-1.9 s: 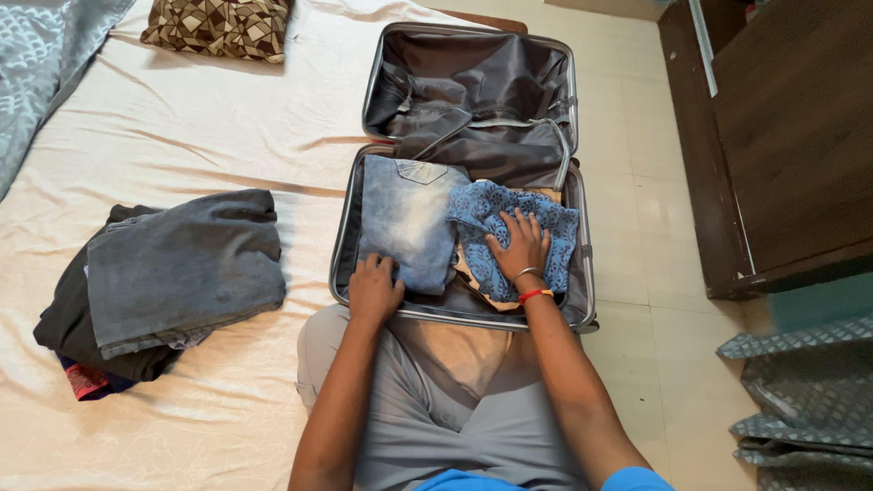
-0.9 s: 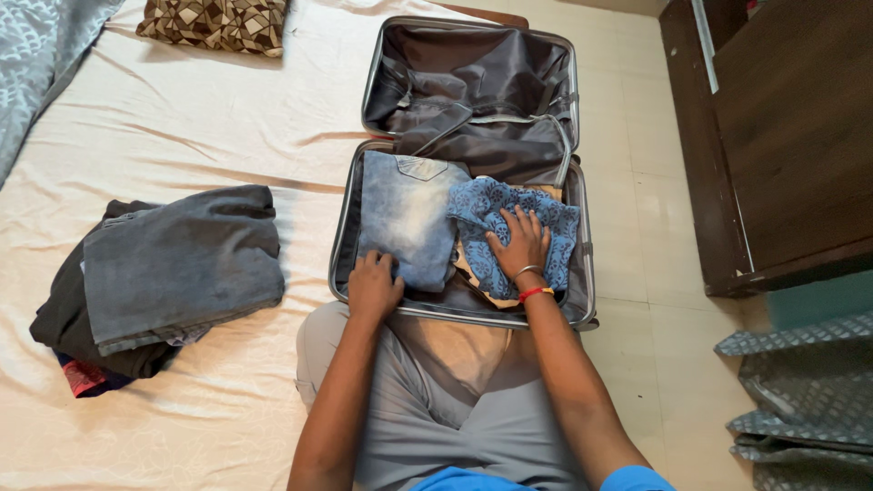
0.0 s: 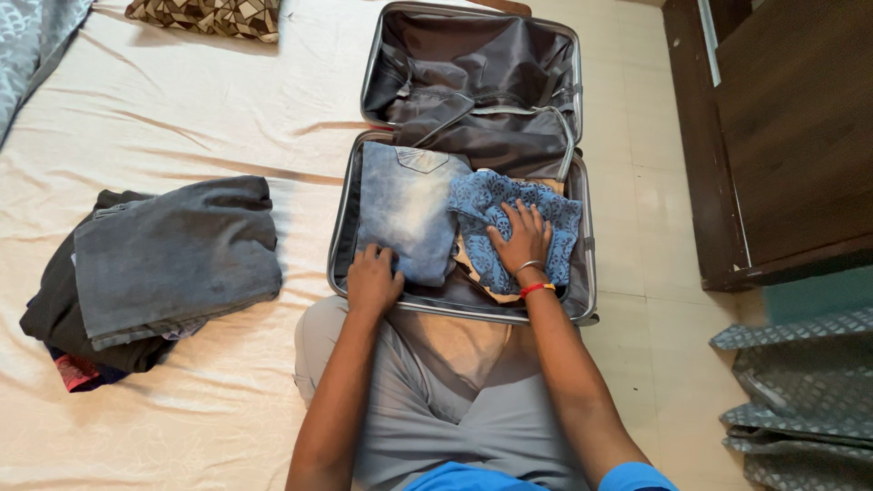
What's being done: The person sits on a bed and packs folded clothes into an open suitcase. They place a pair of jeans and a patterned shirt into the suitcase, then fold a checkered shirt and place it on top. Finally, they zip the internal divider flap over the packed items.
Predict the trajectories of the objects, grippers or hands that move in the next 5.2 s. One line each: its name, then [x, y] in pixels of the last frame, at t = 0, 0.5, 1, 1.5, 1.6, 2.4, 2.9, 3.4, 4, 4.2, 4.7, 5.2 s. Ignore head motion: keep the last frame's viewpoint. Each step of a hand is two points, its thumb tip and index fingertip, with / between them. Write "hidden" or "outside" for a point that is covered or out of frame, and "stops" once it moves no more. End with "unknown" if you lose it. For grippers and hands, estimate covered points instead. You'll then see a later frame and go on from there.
left hand: [400, 272]/[393, 256] [400, 272]/[393, 256] [400, 273]/[394, 256] [399, 273]/[393, 257] [399, 273]/[393, 257] [401, 270]/[394, 255] [401, 270]/[394, 255] [401, 271]/[394, 256] [363, 251]/[361, 240] [308, 262]/[289, 247] [162, 295]/[82, 315] [149, 299]/[80, 335]

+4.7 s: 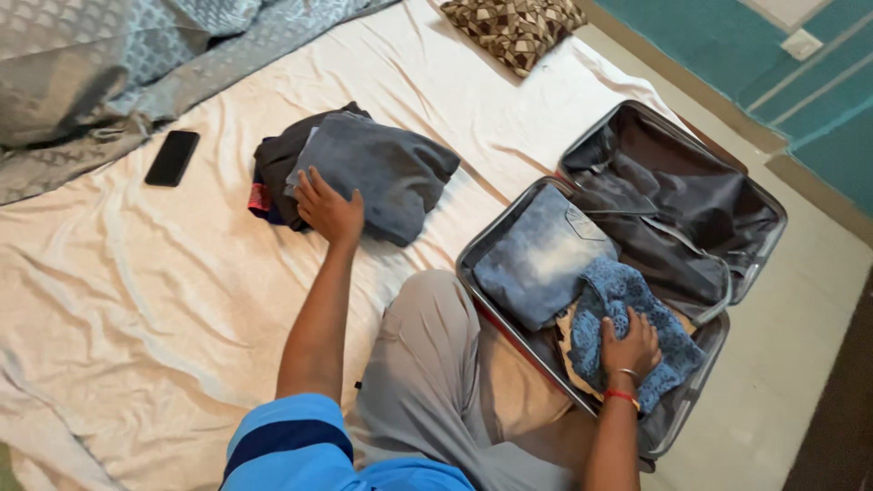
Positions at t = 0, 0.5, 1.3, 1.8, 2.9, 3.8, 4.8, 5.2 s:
folded dark gray jeans: [378, 175] [377, 172] [391, 174] [387, 178] [570, 182] [556, 272] [557, 270] [553, 264]
left hand: [357, 192]/[310, 170] [345, 189]/[292, 181] [348, 179]/[327, 176] [371, 193]/[346, 182] [529, 148]/[532, 142] [540, 275]/[521, 225] [535, 255]/[530, 222] [541, 252]/[537, 216]
right hand: [605, 318]/[632, 306] [607, 319]/[633, 307] [607, 321]/[633, 307] [605, 322]/[631, 309] [611, 325]/[639, 314] [604, 312]/[620, 305] [600, 289]/[627, 279] [565, 252]/[595, 231]

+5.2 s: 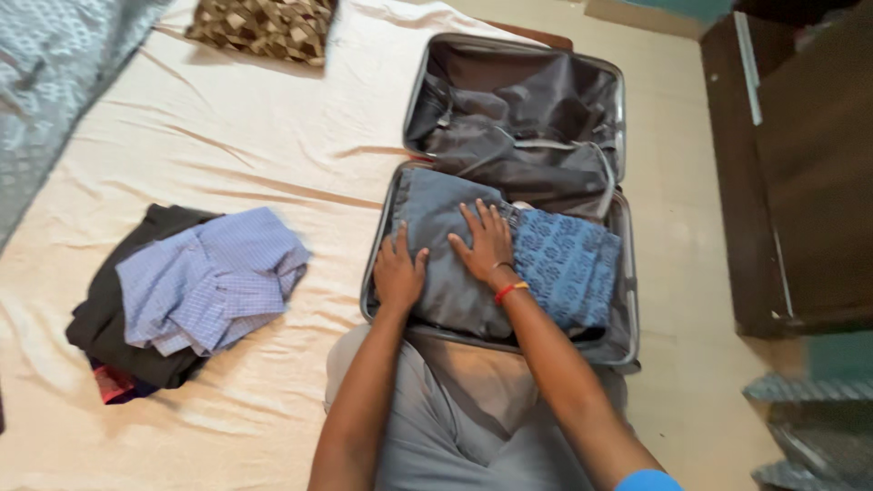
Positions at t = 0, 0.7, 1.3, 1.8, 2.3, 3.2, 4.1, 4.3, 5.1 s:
lavender checkered shirt: [213, 280] [213, 280] [213, 280] [213, 280] [232, 264] [326, 258] [502, 330] [488, 407] [463, 300]
left hand: [427, 252]/[401, 222] [427, 252]/[406, 225] [375, 265]/[368, 250] [234, 295]/[155, 302] [208, 290]/[177, 300] [321, 242]/[317, 215] [514, 390]/[499, 244] outside/[570, 398] [480, 308]/[470, 259]
right hand: [447, 238]/[461, 202] [451, 242]/[471, 205] [450, 281]/[458, 246] [452, 283]/[457, 250] [448, 284]/[455, 250] [461, 292]/[466, 258] [535, 311]/[587, 271] [607, 383]/[607, 363] [560, 273]/[533, 268]

